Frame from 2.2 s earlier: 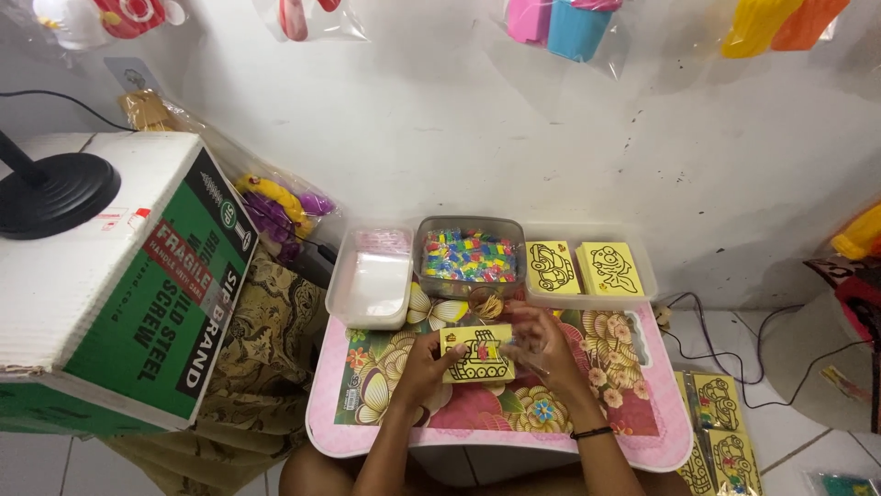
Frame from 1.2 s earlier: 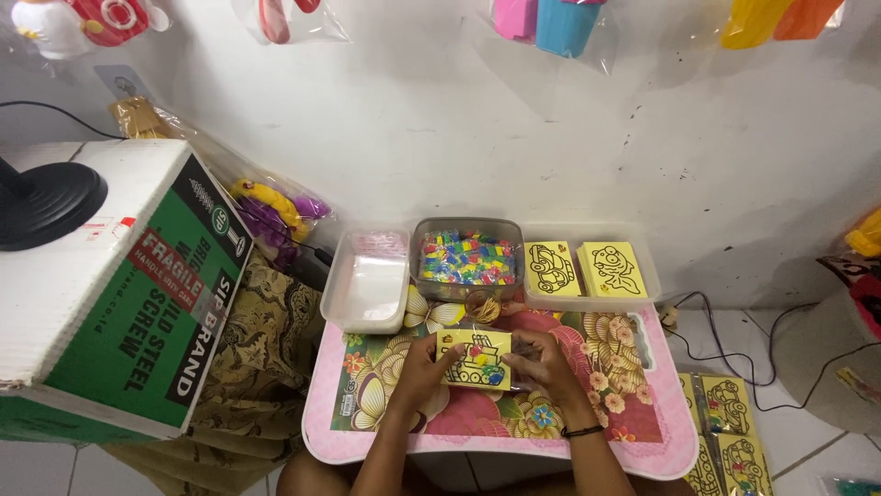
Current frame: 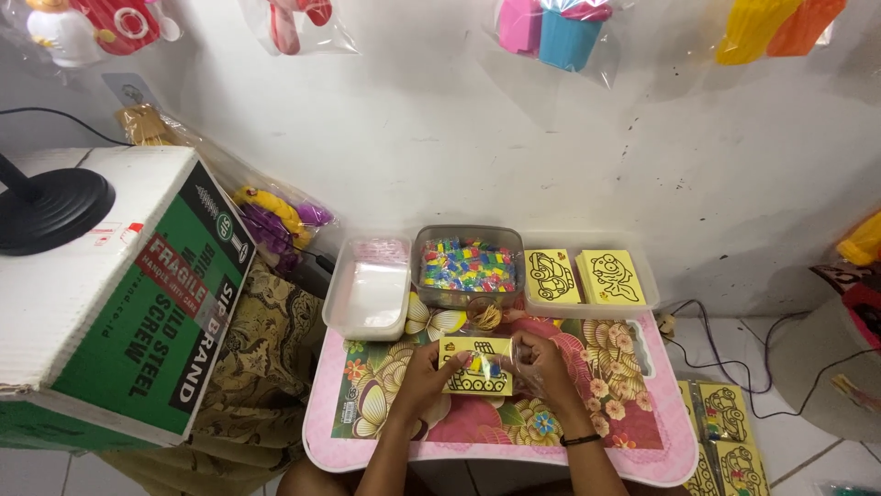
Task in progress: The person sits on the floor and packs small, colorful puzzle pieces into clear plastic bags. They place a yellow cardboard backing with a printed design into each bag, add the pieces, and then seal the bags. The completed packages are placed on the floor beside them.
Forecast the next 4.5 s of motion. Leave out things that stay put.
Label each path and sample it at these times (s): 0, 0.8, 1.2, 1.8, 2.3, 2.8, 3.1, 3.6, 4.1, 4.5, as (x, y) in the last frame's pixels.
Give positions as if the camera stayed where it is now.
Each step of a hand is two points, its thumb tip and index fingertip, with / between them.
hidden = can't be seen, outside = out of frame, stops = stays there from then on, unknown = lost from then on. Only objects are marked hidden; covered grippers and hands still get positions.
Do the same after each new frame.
bagged yellow tank card with colorful pieces: (476, 366) (481, 368) (481, 369) (483, 369) (477, 358) (473, 349) (475, 348) (496, 376) stops
left hand: (465, 358)/(467, 359) (469, 362)/(471, 364) (470, 361)/(469, 366) (471, 361)/(468, 368) (459, 352)/(463, 351) (454, 347)/(461, 344) (458, 351)/(462, 350) (462, 352)/(471, 349) (463, 354)/(464, 355) (462, 355)/(451, 340)
right hand: (495, 362)/(514, 362) (498, 362)/(501, 350) (495, 362)/(500, 349) (496, 361)/(501, 353) (552, 325)/(523, 327) (510, 392)/(518, 307) (510, 361)/(527, 299) (520, 351)/(540, 300) (516, 354)/(527, 309) (515, 356)/(523, 321)

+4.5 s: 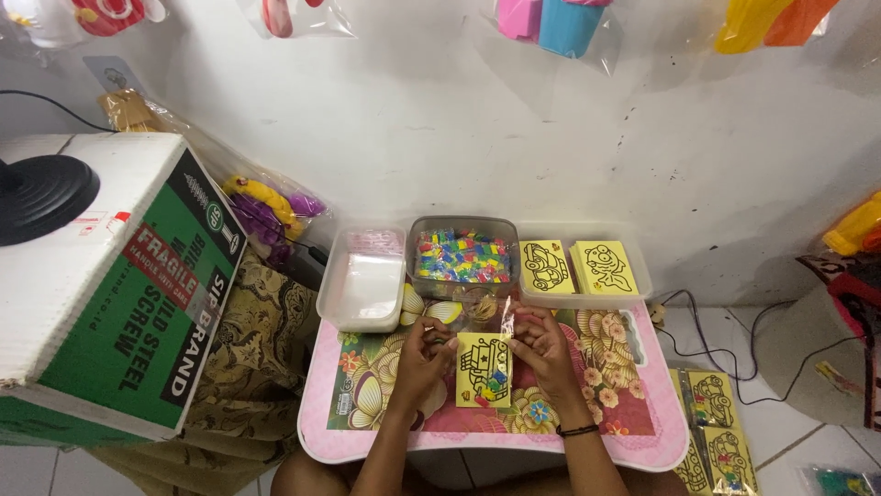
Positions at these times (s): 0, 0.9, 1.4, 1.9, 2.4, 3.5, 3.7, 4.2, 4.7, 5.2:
right hand: (509, 348)/(517, 312) (505, 349)/(512, 312) (501, 353)/(508, 317) (503, 350)/(509, 314) (500, 354)/(506, 306) (508, 343)/(500, 333) stops

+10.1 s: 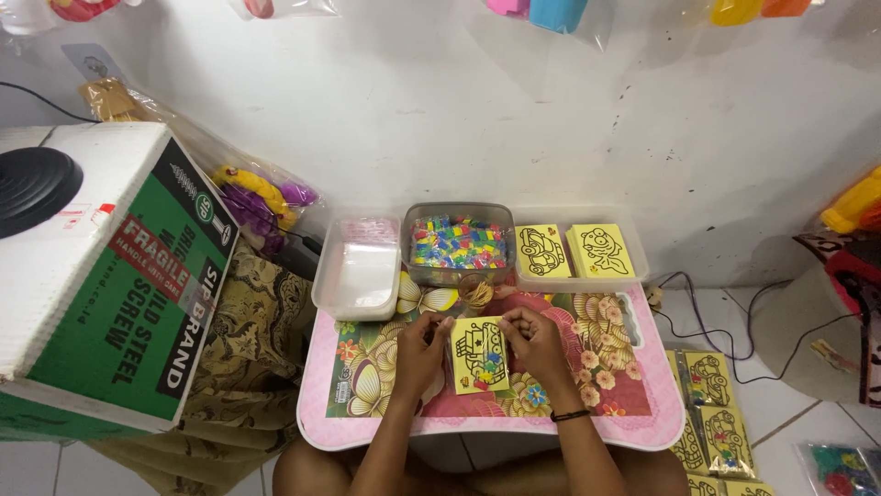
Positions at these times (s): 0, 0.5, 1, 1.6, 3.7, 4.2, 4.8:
bagged yellow tank card with colorful pieces: (480, 354) (482, 351) (526, 355) (663, 403) (690, 361) (689, 359) (682, 370)
right hand: (503, 324)/(500, 321) (495, 331)/(500, 308) (543, 340)/(540, 333) (676, 419)/(683, 389) (693, 367)/(692, 343) (672, 367)/(678, 350) (691, 343)/(698, 321)

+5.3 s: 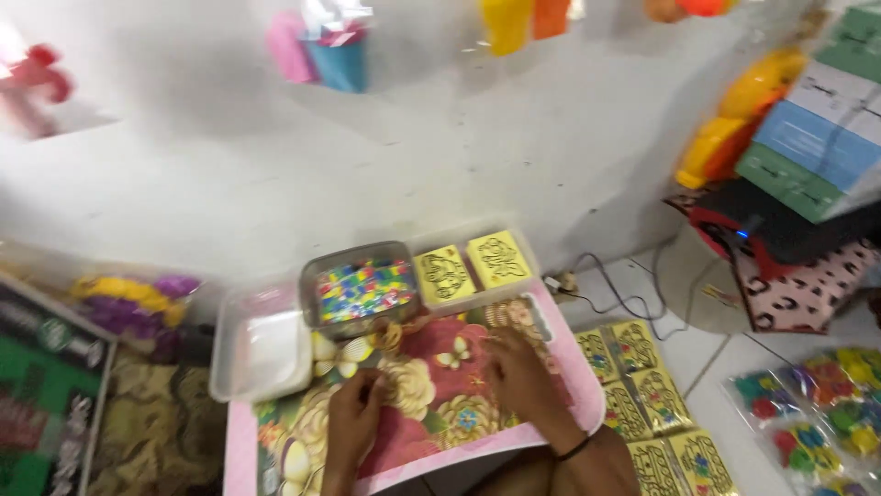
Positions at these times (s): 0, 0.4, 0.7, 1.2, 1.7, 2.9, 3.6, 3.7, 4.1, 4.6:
empty clear plastic bag: hidden hidden hidden hidden (300, 305) (303, 311) (360, 351) (373, 356) (406, 379) (420, 384)
left hand: (386, 384)/(389, 381) (387, 391)/(388, 388) (390, 389)/(388, 372) (366, 365)/(361, 343) (319, 330)/(318, 318) (320, 322)/(314, 316) (399, 377)/(366, 342) (392, 374)/(368, 350) (398, 385)/(394, 368) (407, 382)/(419, 371)
right hand: (492, 367)/(483, 345) (424, 392)/(439, 360) (428, 388)/(439, 342) (447, 382)/(452, 341) (445, 383)/(452, 345) (448, 383)/(457, 347) (453, 380)/(461, 341) (454, 380)/(462, 339) (454, 380)/(460, 340) (457, 374)/(469, 334)

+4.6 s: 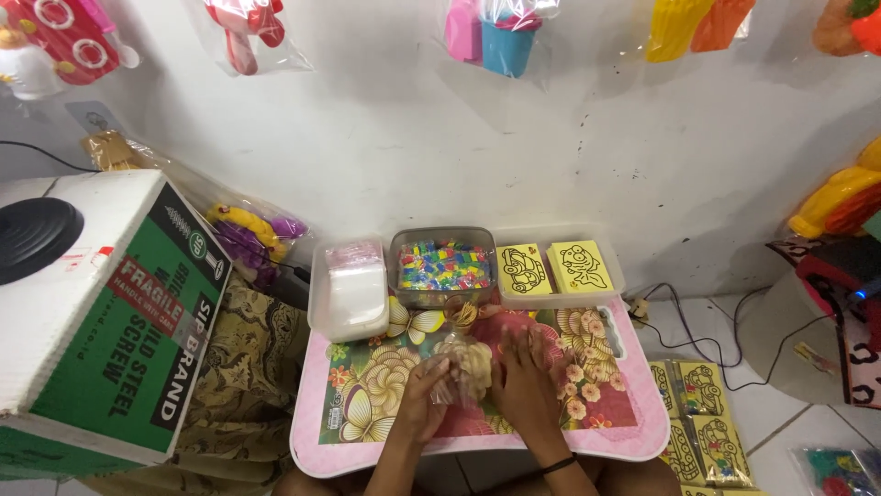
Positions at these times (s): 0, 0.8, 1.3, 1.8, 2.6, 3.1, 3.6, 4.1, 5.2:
empty clear plastic bag: (460, 369) (476, 365) (481, 369) (487, 371) (484, 365) (489, 364) (488, 356) (490, 356) (494, 354)
left hand: (448, 367)/(459, 357) (459, 359)/(474, 343) (457, 369)/(465, 369) (453, 359)/(461, 365) (443, 355)/(453, 358) (463, 370)/(459, 362) (461, 367)/(452, 358) (463, 371)/(458, 363) (446, 362)/(454, 343)
right hand: (495, 363)/(509, 324) (512, 367)/(503, 358) (516, 359)/(517, 351) (523, 354)/(518, 358) (523, 366)/(515, 358) (518, 361)/(532, 333) (514, 367)/(538, 326) (511, 367)/(511, 342) (537, 374)/(537, 365)

